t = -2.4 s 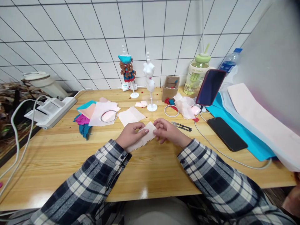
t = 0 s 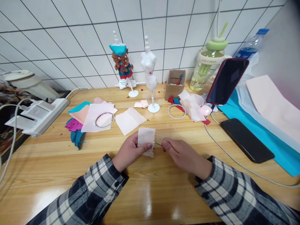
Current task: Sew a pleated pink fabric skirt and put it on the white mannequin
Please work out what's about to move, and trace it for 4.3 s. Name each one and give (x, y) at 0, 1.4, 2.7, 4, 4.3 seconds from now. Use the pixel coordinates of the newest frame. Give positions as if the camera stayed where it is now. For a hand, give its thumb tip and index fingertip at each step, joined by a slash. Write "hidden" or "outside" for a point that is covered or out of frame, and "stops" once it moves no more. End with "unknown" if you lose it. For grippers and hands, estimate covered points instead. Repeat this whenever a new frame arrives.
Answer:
black thread snips: (160, 144) (160, 146) (160, 150) (160, 150) (170, 140)
left hand: (154, 145)/(152, 136) (156, 145)/(153, 137) (156, 151)/(155, 141) (156, 151)/(155, 139) (154, 147)/(151, 128)
right hand: (163, 142)/(165, 152) (161, 145)/(165, 153) (160, 148)/(165, 157) (160, 148)/(167, 157) (165, 144)/(165, 142)

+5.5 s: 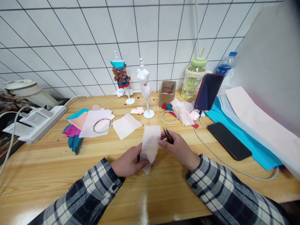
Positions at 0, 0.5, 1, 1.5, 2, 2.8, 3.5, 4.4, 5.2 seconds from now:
pale pink fabric strip with zigzag edge: (150, 147) (150, 150) (151, 149) (146, 141) (133, 137) (139, 140) (147, 138) (148, 138) (151, 138)
black thread snips: (168, 136) (169, 135) (172, 130) (170, 131) (162, 166) (179, 129) (183, 130) stops
left hand: (148, 162)/(155, 143) (147, 164)/(154, 143) (150, 162)/(153, 137) (147, 151)/(141, 128) (136, 135)/(136, 124) (140, 143)/(139, 137) (149, 154)/(150, 149) (151, 153)/(149, 155) (151, 153)/(152, 152)
right hand: (158, 142)/(159, 138) (159, 142)/(157, 129) (162, 135)/(162, 126) (165, 133)/(163, 124) (157, 173)/(151, 176) (179, 130)/(178, 126) (155, 151)/(152, 149) (157, 150)/(156, 153) (156, 150)/(155, 152)

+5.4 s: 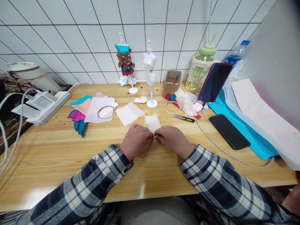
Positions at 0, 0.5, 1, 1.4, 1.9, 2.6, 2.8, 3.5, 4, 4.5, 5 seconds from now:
pale pink fabric strip with zigzag edge: (153, 126) (152, 125) (151, 125) (152, 126) (153, 127) (153, 127) (154, 127) (156, 132) (151, 127) (153, 126) (154, 126)
left hand: (153, 137)/(152, 139) (152, 137)/(154, 139) (152, 137)/(153, 138) (152, 137)/(153, 138) (152, 136)/(153, 138) (152, 136)/(152, 138) (151, 130)/(149, 131) (153, 139)/(152, 141) stops
right hand: (158, 137)/(156, 138) (158, 136)/(156, 136) (158, 135)/(156, 134) (158, 135)/(158, 138) (158, 135)/(158, 138) (158, 135)/(157, 137) (158, 129)/(161, 112) (164, 126)/(159, 119) (158, 137)/(155, 136) (157, 137)/(157, 139) (157, 137)/(157, 140)

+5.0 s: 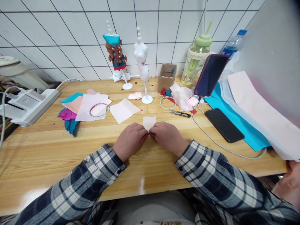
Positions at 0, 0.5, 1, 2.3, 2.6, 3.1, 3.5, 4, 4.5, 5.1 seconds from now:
pale pink fabric strip with zigzag edge: (149, 123) (148, 124) (148, 126) (148, 129) (148, 129) (149, 133) stops

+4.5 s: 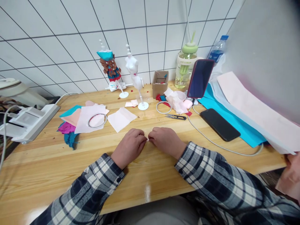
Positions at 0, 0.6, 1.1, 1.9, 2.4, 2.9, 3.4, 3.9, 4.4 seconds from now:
pale pink fabric strip with zigzag edge: (148, 139) (146, 138) (142, 126) (143, 136) (146, 137) (141, 141) (138, 136) (140, 136) (140, 137)
black thread snips: (177, 117) (177, 117) (177, 117) (177, 117) (177, 117) (174, 116) (169, 115) (146, 133) (146, 134)
left hand: (146, 140)/(147, 142) (143, 138)/(143, 139) (145, 130)/(146, 126) (144, 137)/(145, 136) (145, 139)/(147, 138) (143, 137)/(143, 139) (140, 133)/(139, 133) (142, 133)/(142, 134) (143, 133)/(142, 134)
right hand: (151, 138)/(152, 140) (151, 137)/(151, 140) (144, 130)/(143, 130) (143, 141)/(142, 131) (144, 138)/(146, 137) (172, 115)/(173, 113) (167, 116)/(167, 114) (147, 133)/(148, 140) (147, 133)/(149, 140)

